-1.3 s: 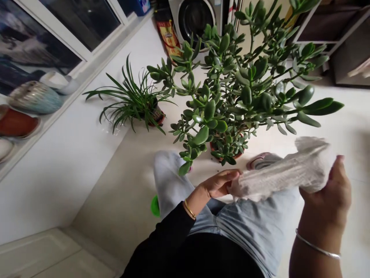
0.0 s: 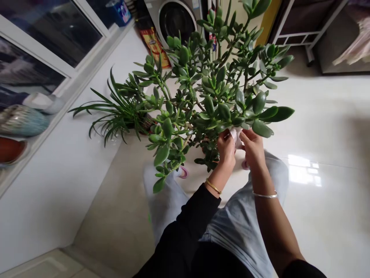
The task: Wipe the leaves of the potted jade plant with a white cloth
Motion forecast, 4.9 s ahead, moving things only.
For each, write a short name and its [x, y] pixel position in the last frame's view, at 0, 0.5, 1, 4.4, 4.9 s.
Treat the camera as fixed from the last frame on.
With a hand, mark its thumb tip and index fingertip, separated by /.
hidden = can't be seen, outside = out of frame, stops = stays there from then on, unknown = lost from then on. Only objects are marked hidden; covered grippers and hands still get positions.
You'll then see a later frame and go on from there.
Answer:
white cloth: [236, 138] [234, 135] hidden [207, 177] [199, 186]
left hand: [234, 132]/[234, 127] [233, 125]/[233, 127] [235, 128]/[233, 127] [201, 158]/[205, 157] [191, 166]/[197, 166]

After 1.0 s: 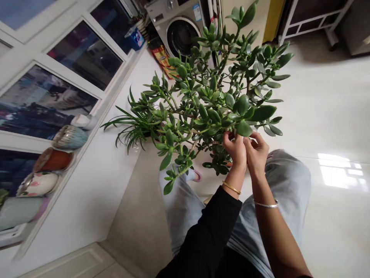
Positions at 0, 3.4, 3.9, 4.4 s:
white cloth: hidden [213, 179] [207, 188] [206, 189]
left hand: [240, 130]/[238, 130] [207, 161]/[212, 160] [199, 169]/[203, 169] [197, 174]/[199, 167]

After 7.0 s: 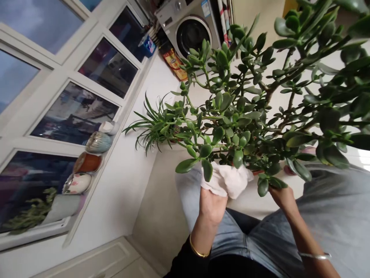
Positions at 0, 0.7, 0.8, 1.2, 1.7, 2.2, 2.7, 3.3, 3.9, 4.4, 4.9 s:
white cloth: [227, 180] [224, 187] [225, 186] [224, 185] [224, 184] [226, 187] [221, 190] [222, 191] [222, 190] [217, 188] [202, 186]
left hand: [210, 170]/[213, 159] [208, 172]/[218, 164] [208, 172]/[221, 166] [207, 172]/[221, 168] [204, 174]/[214, 166] [206, 178]/[215, 167] [200, 183]/[211, 172] [200, 181]/[214, 177] [200, 181]/[214, 171] [197, 181]/[208, 173] [182, 180]/[193, 171]
right hand: [266, 184]/[266, 186] [258, 213]/[254, 213] [250, 186]/[248, 188] [235, 139]/[234, 134] [241, 141]/[239, 131] [230, 141]/[234, 129] [228, 133]/[230, 133] [226, 128]/[232, 131] [234, 127]/[235, 128] [257, 172]/[252, 174] [226, 177]/[223, 181]

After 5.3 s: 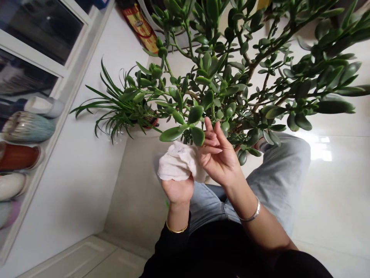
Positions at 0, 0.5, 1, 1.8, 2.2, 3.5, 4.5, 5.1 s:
white cloth: [181, 163] [181, 164] [180, 165] [181, 166] [182, 166] [218, 168] [214, 149] [213, 150]
left hand: [161, 158]/[175, 150] [163, 158]/[174, 149] [161, 159]/[173, 150] [162, 161]/[174, 153] [162, 160]/[174, 152] [190, 155]/[197, 151] [200, 125]/[195, 126] [192, 131]/[192, 133]
right hand: [213, 118]/[207, 121] [214, 107]/[205, 113] [215, 105]/[209, 111] [207, 112]/[216, 114] [208, 112]/[212, 112] [244, 163]/[233, 161] [215, 160]/[211, 158] [215, 160]/[212, 156]

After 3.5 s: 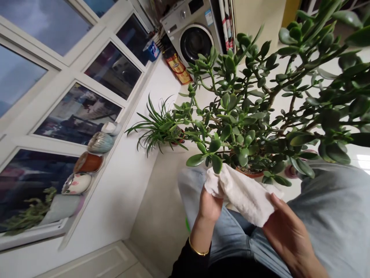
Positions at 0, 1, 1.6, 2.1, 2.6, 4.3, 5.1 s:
white cloth: [240, 193] [236, 172] [235, 172] [242, 180] [250, 191] [252, 170] [251, 163]
left hand: [212, 176]/[219, 172] [222, 147]/[217, 147] [214, 152]/[215, 154] unknown
right hand: [268, 191]/[256, 187] [236, 184]/[233, 181] [236, 184]/[233, 178] [260, 189]/[257, 180] unknown

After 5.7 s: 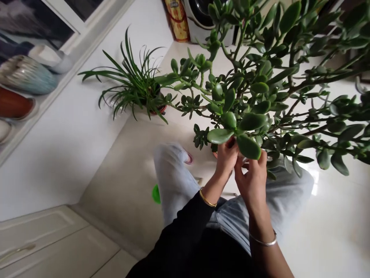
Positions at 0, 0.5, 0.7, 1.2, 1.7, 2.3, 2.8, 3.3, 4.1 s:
white cloth: [246, 155] [244, 156] [243, 161] [244, 155] [241, 153] [242, 154] [243, 161] [255, 171] [245, 158]
left hand: [251, 135]/[244, 142] [246, 139]/[242, 144] [247, 137]/[244, 142] [243, 136]/[243, 142] [241, 136]/[239, 147] [242, 136]/[239, 145] [239, 141]/[238, 148] [233, 154]/[236, 155] [247, 141]/[247, 149]
right hand: [238, 159]/[241, 142] [236, 167]/[238, 149] [238, 169]/[238, 150] [241, 166]/[241, 150] [240, 164]/[238, 152] [239, 165]/[237, 153] [246, 170]/[247, 157] [280, 177]/[284, 175] [252, 160]/[250, 153]

